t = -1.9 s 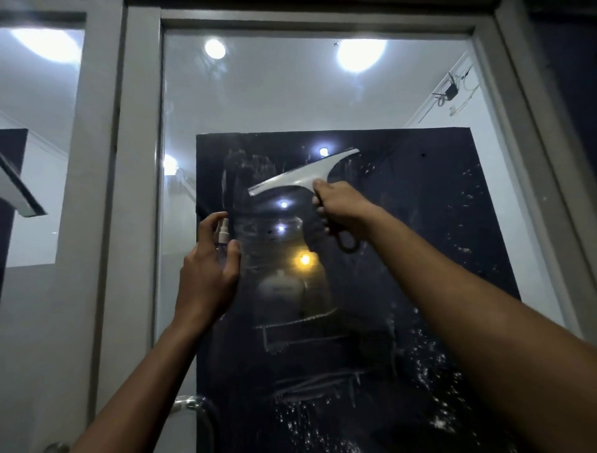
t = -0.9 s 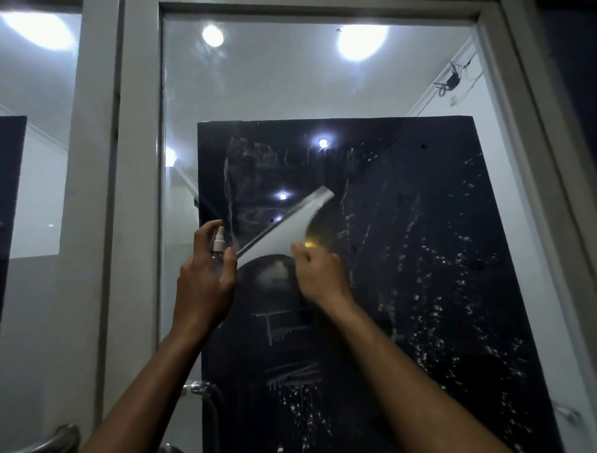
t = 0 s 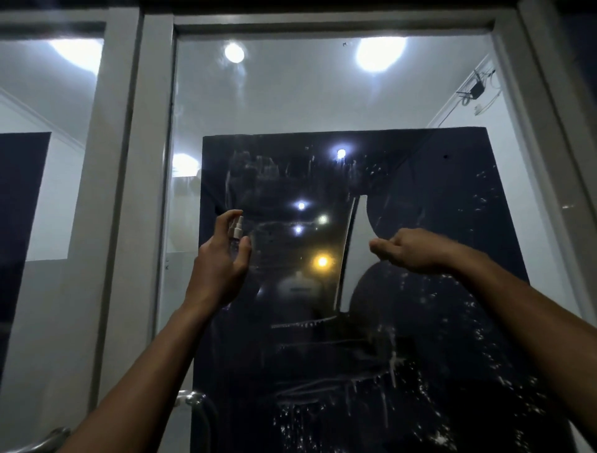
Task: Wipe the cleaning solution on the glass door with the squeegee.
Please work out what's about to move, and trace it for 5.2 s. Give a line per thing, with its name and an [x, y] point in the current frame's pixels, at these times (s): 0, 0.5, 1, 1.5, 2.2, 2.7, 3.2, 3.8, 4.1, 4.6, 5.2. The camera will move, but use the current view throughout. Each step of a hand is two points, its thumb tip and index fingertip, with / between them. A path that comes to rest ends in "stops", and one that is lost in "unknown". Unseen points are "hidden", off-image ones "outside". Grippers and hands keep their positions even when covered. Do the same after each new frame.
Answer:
white squeegee: [362, 250] [351, 225] [352, 161] [320, 203] [277, 214] [349, 223] [377, 170] [381, 239] [405, 270] [318, 208] [473, 222]
small clear spray bottle: [235, 239] [236, 204] [246, 192] [248, 213] [237, 224] [255, 235] [282, 221] [301, 245] [305, 251] [315, 236] [347, 238]
left hand: [248, 235]/[241, 209] [247, 198]/[236, 181] [257, 191]/[248, 166] [260, 212]/[250, 187] [250, 220]/[240, 195] [269, 232]/[260, 207] [295, 219]/[287, 193] [313, 242]/[306, 218] [317, 249]/[309, 224] [328, 235]/[321, 208] [360, 235]/[352, 210]
right hand: [368, 237]/[381, 264] [363, 219]/[383, 248] [349, 171]/[338, 186] [320, 217]/[312, 237] [280, 208]/[294, 229] [357, 214]/[383, 234] [387, 171]/[396, 193] [384, 250]/[378, 276] [411, 277]/[412, 311] [327, 206]/[341, 215] [484, 212]/[496, 230]

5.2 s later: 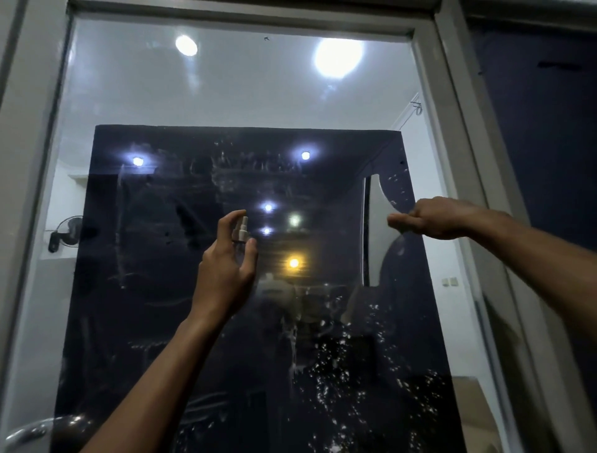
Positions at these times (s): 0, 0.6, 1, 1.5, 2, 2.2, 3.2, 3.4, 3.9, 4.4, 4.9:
white squeegee: [381, 226] [346, 191] [365, 288] [342, 234] [423, 240] [401, 206] [417, 266] [432, 300] [370, 261] [472, 257] [441, 201]
small clear spray bottle: [240, 242] [260, 235] [268, 264] [282, 248] [297, 251] [314, 229] [342, 240] [346, 254] [347, 247] [333, 253] [342, 228]
left hand: [254, 239]/[246, 212] [275, 234]/[265, 207] [282, 261]/[274, 235] [298, 245]/[289, 218] [313, 248]/[305, 220] [328, 226]/[320, 199] [357, 239]/[349, 213] [360, 251]/[350, 224] [362, 246]/[354, 219] [348, 250]/[337, 222] [360, 222]/[351, 193]
right hand: [386, 215]/[404, 234] [348, 199]/[344, 222] [370, 300]/[368, 329] [351, 226]/[361, 249] [431, 229]/[441, 245] [411, 198]/[435, 222] [421, 280]/[417, 305] [441, 311]/[445, 343] [382, 250]/[390, 264] [479, 248]/[501, 260] [451, 199]/[463, 228]

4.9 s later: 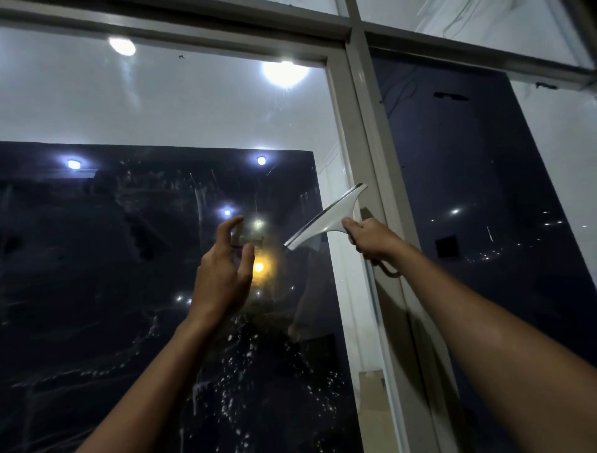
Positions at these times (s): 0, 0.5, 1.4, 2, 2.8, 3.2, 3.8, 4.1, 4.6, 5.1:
white squeegee: [335, 218] [332, 227] [318, 241] [322, 255] [346, 237] [316, 183] [290, 271] [300, 296] [287, 283] [353, 273]
small clear spray bottle: [236, 248] [259, 196] [249, 227] [254, 235] [253, 232] [251, 226] [243, 247] [243, 261] [221, 277] [219, 287]
left hand: [253, 241]/[244, 214] [268, 191]/[261, 173] [262, 225]/[252, 197] [267, 231]/[258, 203] [267, 228]/[258, 201] [265, 223]/[255, 196] [257, 245]/[247, 218] [257, 258]/[247, 232] [236, 274]/[226, 247] [234, 285]/[224, 255]
right hand: [344, 216]/[353, 242] [344, 227]/[354, 252] [321, 252]/[317, 275] [326, 258]/[327, 285] [353, 228]/[373, 245] [320, 187]/[322, 203] [293, 281]/[288, 304] [308, 299]/[302, 329] [297, 274]/[309, 284] [360, 266]/[374, 279]

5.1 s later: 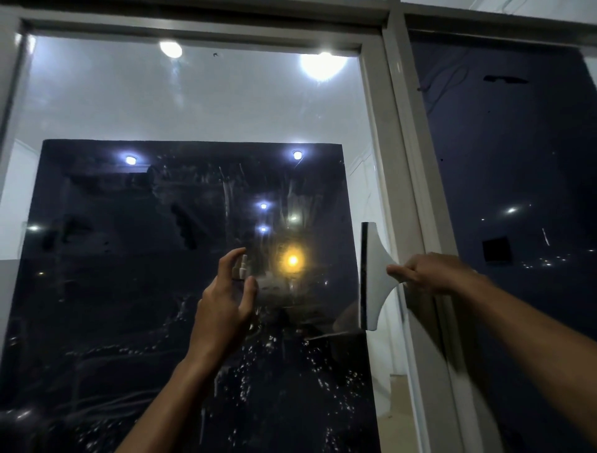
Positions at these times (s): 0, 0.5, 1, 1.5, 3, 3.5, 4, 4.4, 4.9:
white squeegee: [379, 274] [339, 199] [322, 227] [319, 200] [327, 232] [353, 212] [328, 214] [329, 231] [318, 188]
small clear spray bottle: [239, 279] [243, 240] [226, 243] [226, 238] [236, 257] [237, 244] [250, 246] [243, 255] [234, 255]
left hand: [253, 278]/[244, 248] [254, 241]/[246, 210] [238, 248]/[230, 214] [241, 241]/[231, 208] [248, 260]/[239, 227] [250, 250]/[241, 216] [264, 250]/[255, 215] [257, 259]/[247, 226] [247, 259]/[239, 223]
right hand: [386, 267]/[403, 282] [346, 198]/[354, 219] [326, 235]/[318, 261] [332, 197]/[329, 218] [338, 221]/[342, 249] [363, 203]/[389, 223] [332, 204]/[341, 218] [339, 223]/[360, 239] [325, 191]/[322, 210]

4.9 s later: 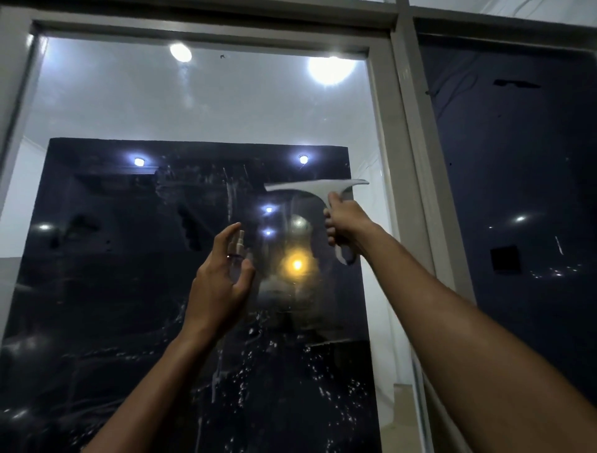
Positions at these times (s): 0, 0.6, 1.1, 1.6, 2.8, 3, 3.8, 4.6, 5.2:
white squeegee: [323, 190] [318, 284] [262, 279] [365, 267] [303, 174] [290, 178] [278, 187] [282, 269] [263, 257]
small clear spray bottle: [235, 257] [216, 291] [210, 276] [211, 277] [187, 226] [175, 227] [160, 218] [139, 263] [159, 266]
left hand: [248, 261]/[241, 224] [230, 295]/[222, 259] [227, 277]/[215, 240] [226, 276]/[221, 244] [199, 226]/[188, 199] [185, 221]/[176, 198] [172, 217]/[160, 188] [156, 261]/[145, 228] [178, 263]/[167, 233]
right hand: [329, 194]/[326, 212] [323, 296]/[310, 325] [272, 272]/[288, 286] [371, 260]/[389, 275] [308, 182]/[294, 203] [299, 186]/[285, 204] [281, 191]/[270, 211] [283, 272]/[276, 306] [273, 251]/[299, 272]

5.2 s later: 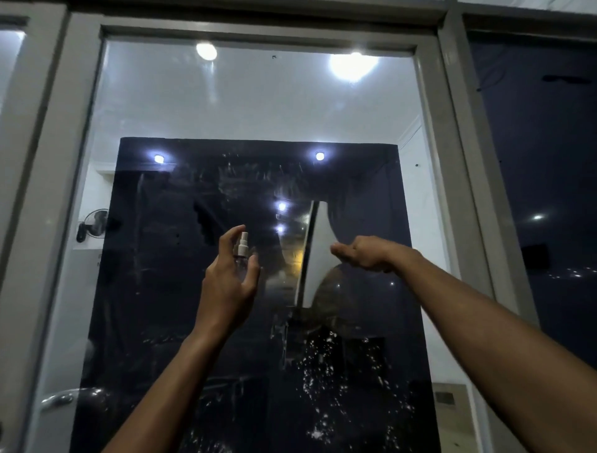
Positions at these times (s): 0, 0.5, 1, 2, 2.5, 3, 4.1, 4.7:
white squeegee: [323, 251] [413, 252] [346, 208] [285, 283] [368, 302] [429, 302] [327, 319] [327, 317]
small clear spray bottle: [241, 258] [272, 261] [260, 256] [245, 276] [258, 286] [267, 291] [202, 303] [221, 317]
left hand: [257, 256]/[247, 227] [285, 260]/[276, 231] [273, 255]/[265, 224] [259, 273]/[250, 244] [272, 285]/[262, 258] [283, 288]/[272, 259] [219, 304]/[209, 273] [238, 316]/[228, 286]
right hand: [333, 246]/[357, 266] [421, 243]/[437, 263] [348, 213]/[343, 234] [289, 286]/[307, 310] [378, 296]/[393, 309] [436, 291]/[446, 312] [334, 332]/[325, 367] [338, 317]/[355, 323]

